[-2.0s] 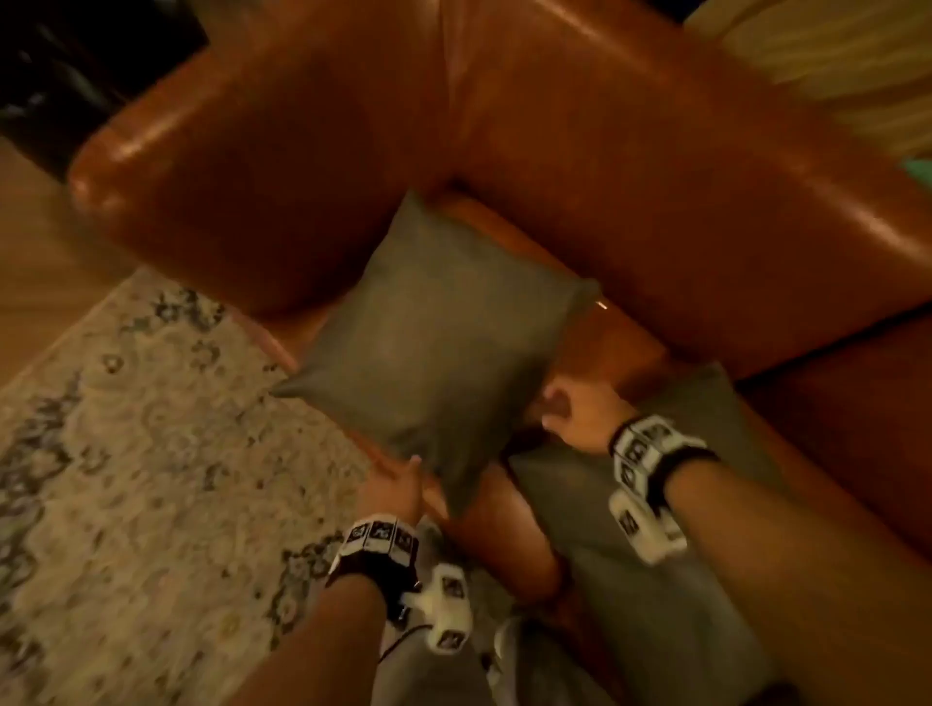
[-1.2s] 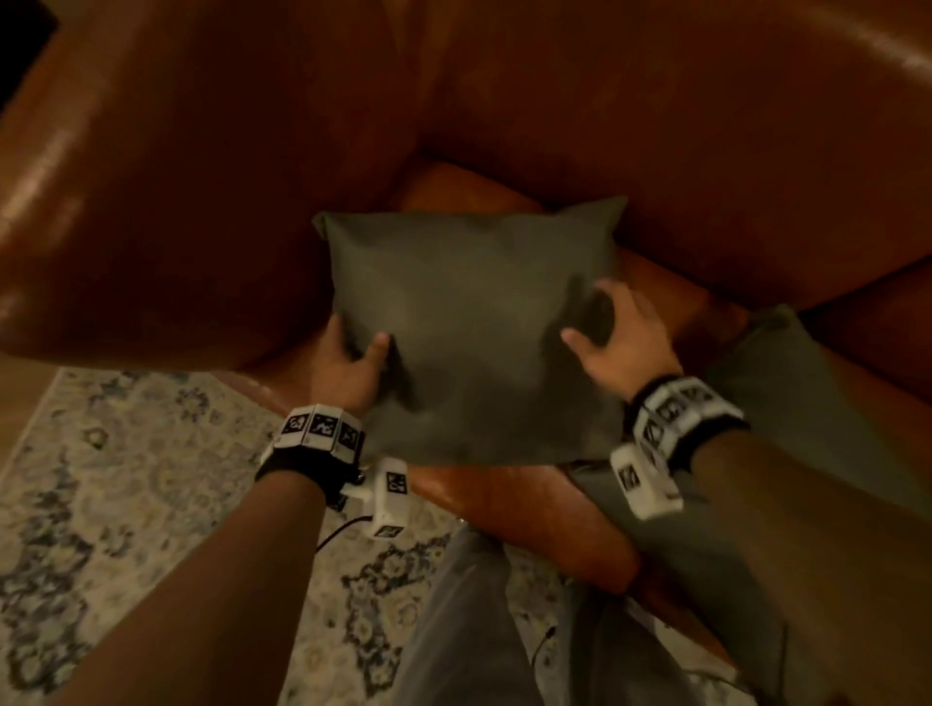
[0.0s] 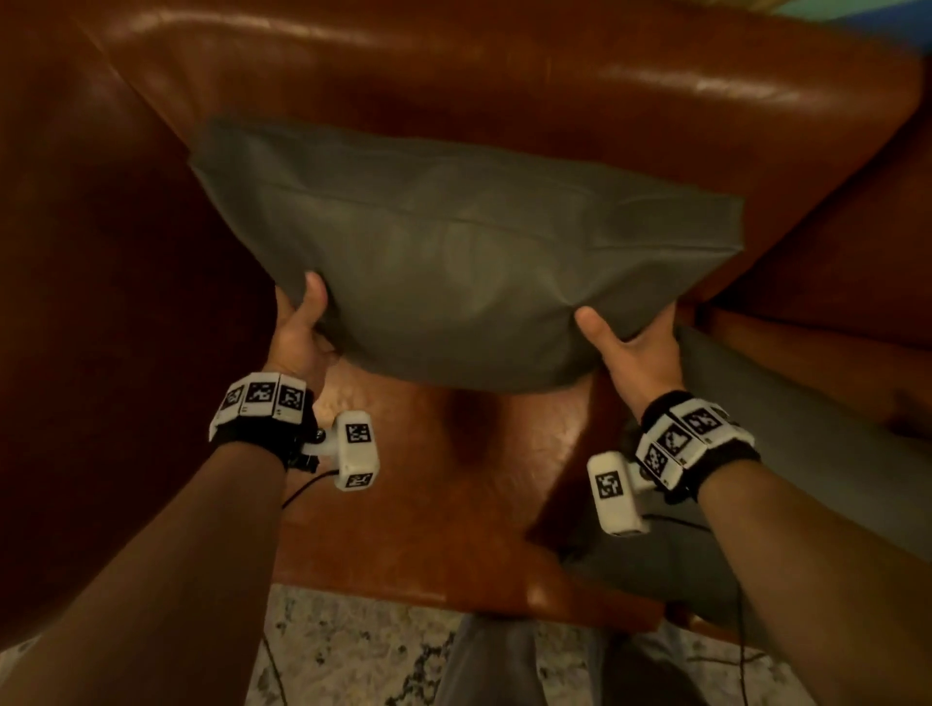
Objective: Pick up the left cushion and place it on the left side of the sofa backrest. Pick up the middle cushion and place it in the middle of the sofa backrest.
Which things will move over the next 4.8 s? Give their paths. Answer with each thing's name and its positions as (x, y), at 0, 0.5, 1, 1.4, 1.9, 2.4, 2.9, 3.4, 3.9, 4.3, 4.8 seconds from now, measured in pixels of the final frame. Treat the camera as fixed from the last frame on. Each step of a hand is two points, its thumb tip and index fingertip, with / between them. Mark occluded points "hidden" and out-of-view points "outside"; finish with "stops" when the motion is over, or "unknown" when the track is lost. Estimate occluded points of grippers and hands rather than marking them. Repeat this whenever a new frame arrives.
gray-green square cushion: (466, 259) (454, 273) (481, 305) stops
gray-green square cushion: (801, 466) (801, 466) (801, 466) (816, 509) (825, 558) (769, 543) (754, 528) (784, 542) (809, 534) outside (907, 363)
left hand: (326, 262)/(309, 251) (307, 299)/(290, 298) (601, 436)/(604, 437) (710, 482)/(646, 452) (682, 477)/(626, 428) (669, 563)/(598, 540) (695, 463)/(615, 424) (617, 523)/(569, 496) (708, 402)/(614, 410) (793, 364)/(710, 335) (762, 344)/(679, 321)
right hand: (578, 311)/(648, 272) (600, 350)/(658, 302) (877, 549)/(893, 535) (928, 536)/(913, 538) outside (873, 517)/(853, 505) (826, 597)/(783, 592) (896, 559)/(884, 559) (891, 516)/(849, 493) outside outside

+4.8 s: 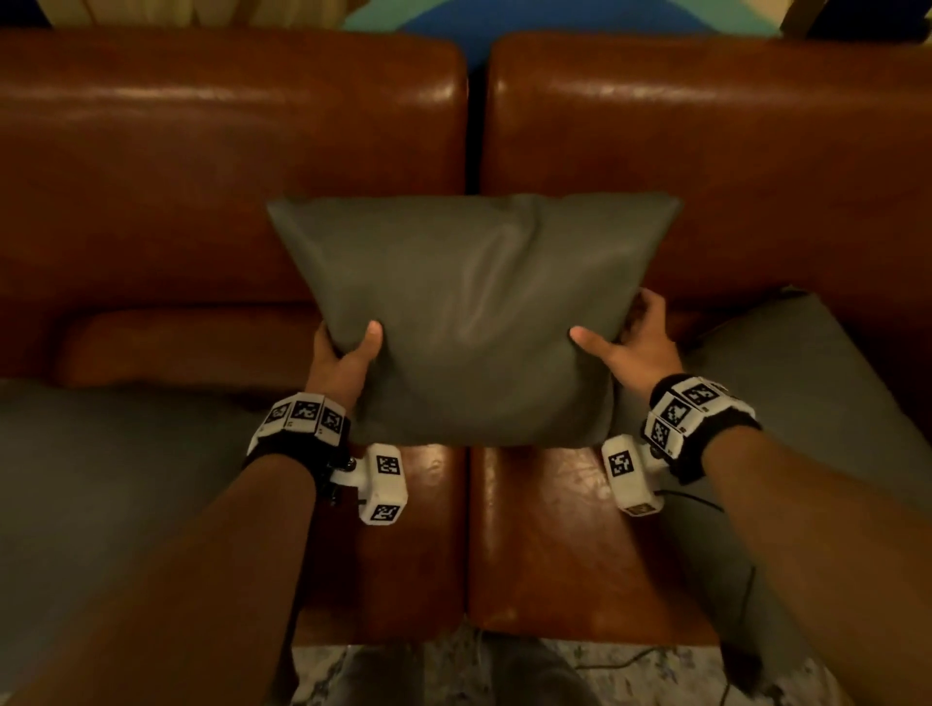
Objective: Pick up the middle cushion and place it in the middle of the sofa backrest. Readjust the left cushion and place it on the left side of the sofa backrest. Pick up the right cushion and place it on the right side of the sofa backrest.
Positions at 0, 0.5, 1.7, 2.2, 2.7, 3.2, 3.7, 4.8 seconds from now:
gray-green square cushion: (102, 502) (102, 502) (102, 502) (73, 514) (65, 352) (127, 279) (146, 293) (291, 390)
gray-green square cushion: (478, 313) (499, 278) (511, 280) stops
left hand: (379, 317)/(339, 309) (412, 315)/(371, 294) (19, 662)/(23, 657) outside outside outside outside (711, 421)/(704, 401)
right hand: (564, 320)/(625, 286) (574, 325)/(628, 288) (214, 575)/(225, 543) (43, 686)/(24, 584) (128, 402)/(114, 297) (153, 282)/(276, 232) (147, 213)/(271, 229) (845, 583)/(842, 605)

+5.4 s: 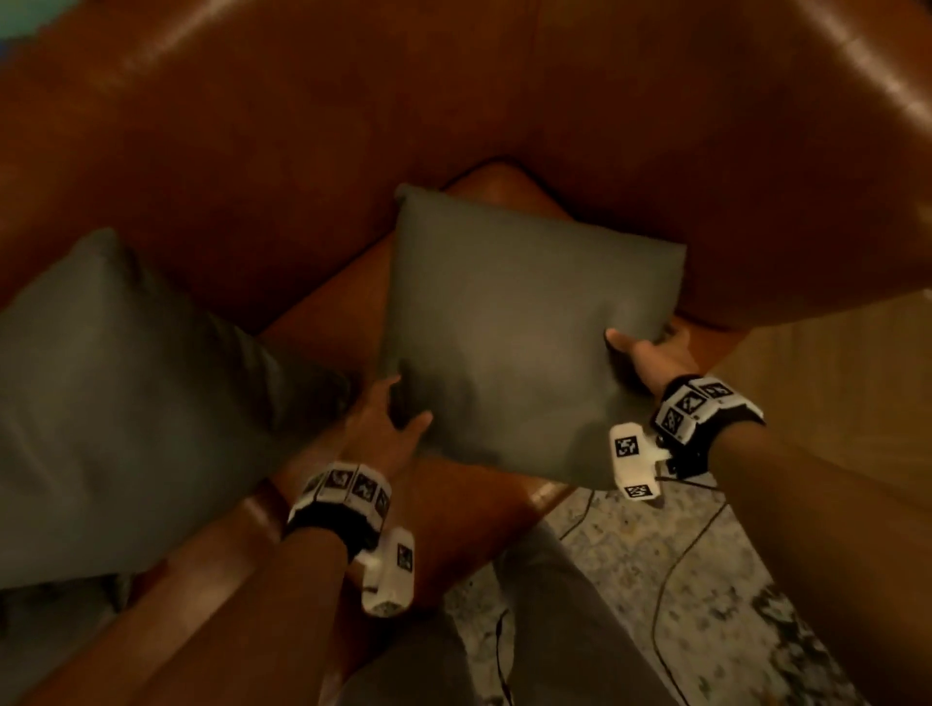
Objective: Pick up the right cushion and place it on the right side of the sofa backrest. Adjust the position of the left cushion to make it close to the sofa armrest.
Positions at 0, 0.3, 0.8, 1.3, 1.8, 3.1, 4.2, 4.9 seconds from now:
gray-green square cushion: (131, 415) (131, 415) (131, 415) (131, 415) (131, 415) (131, 415) (131, 415) (194, 373)
gray-green square cushion: (524, 335) (527, 360) (508, 347) (519, 360) (512, 361) (450, 200) (422, 198) (422, 198)
left hand: (429, 414)/(397, 375) (431, 357)/(420, 357) (422, 329)/(378, 293) (466, 444)/(426, 396) (464, 274)/(432, 223) (337, 255)/(295, 260) (239, 477)/(244, 483) outside
right hand: (607, 325)/(662, 325) (665, 374)/(705, 387) (632, 322)/(674, 325) (619, 296)/(653, 265) (638, 395)/(659, 403) (518, 120)/(566, 62) (380, 411)/(372, 393) (119, 424)/(226, 365)

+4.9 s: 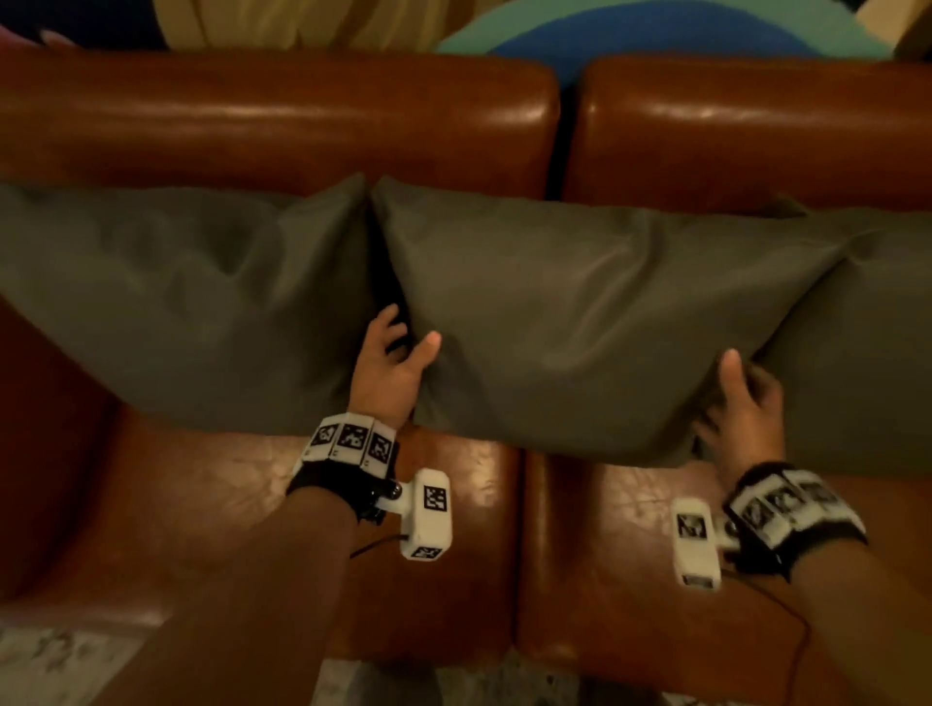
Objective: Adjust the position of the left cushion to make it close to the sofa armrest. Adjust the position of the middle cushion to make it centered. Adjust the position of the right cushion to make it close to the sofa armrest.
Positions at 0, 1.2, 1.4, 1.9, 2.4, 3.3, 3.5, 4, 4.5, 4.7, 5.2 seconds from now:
gray-green square cushion: (197, 306) (210, 281) (237, 287) (211, 288) (165, 308) stops
gray-green square cushion: (582, 320) (614, 322) (614, 322) (614, 322) (614, 322) (535, 312) (540, 314) (542, 309) (526, 311) stops
gray-green square cushion: (859, 349) (859, 349) (859, 349) (859, 349) (859, 349) (859, 349) (859, 349) (859, 349) (859, 349) (859, 349) (840, 329)
left hand: (430, 333)/(397, 309) outside outside outside (361, 343)/(364, 344) (420, 281)/(404, 277) (429, 271)/(411, 274) (423, 290)/(388, 278) (520, 460)/(529, 460) (670, 462)/(669, 464) (882, 309)/(779, 294)
right hand: (724, 351)/(725, 357) (96, 308)/(216, 274) (159, 313)/(244, 277) (241, 319)/(300, 283) (654, 370)/(664, 392) (681, 301)/(706, 286) (687, 309)/(716, 294) (693, 315)/(722, 307) (693, 482)/(693, 478) (794, 468)/(802, 466) outside

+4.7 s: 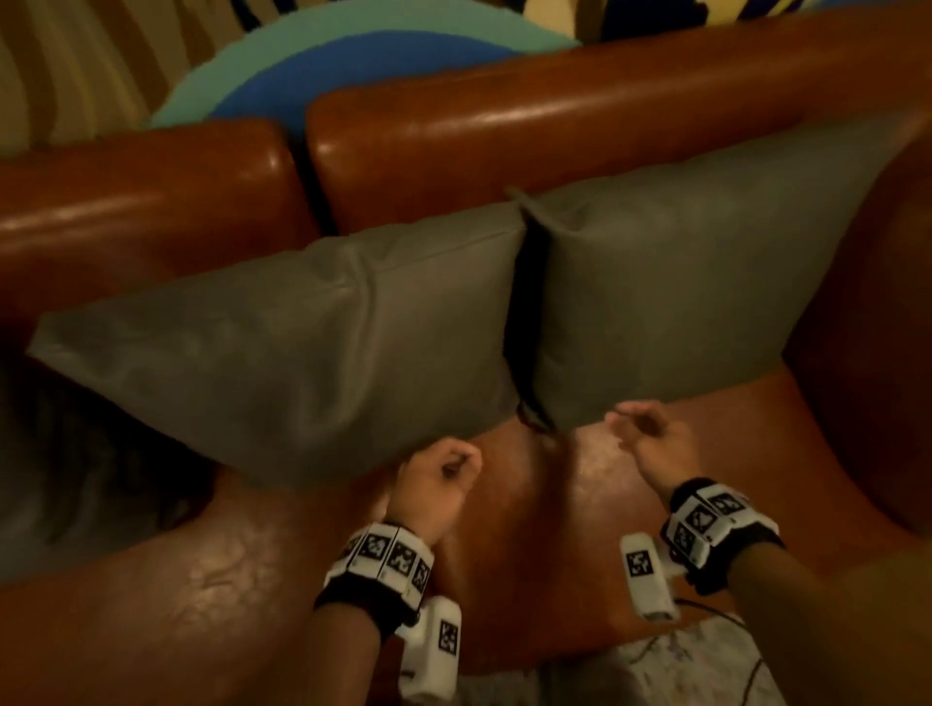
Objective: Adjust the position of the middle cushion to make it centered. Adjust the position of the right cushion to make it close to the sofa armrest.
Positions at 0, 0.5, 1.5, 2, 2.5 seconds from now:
gray-green square cushion: (320, 349) (320, 349) (320, 349) (320, 349) (364, 349)
gray-green square cushion: (684, 277) (633, 277) (704, 254) (695, 265) (695, 265)
left hand: (484, 460)/(485, 462) (607, 268)/(547, 271) (643, 312)/(568, 288) (309, 485)/(289, 482) (214, 381)/(206, 371)
right hand: (605, 421)/(610, 418) (808, 242)/(830, 240) (859, 267)/(879, 275) (519, 398)/(542, 363) (472, 309)/(484, 293)

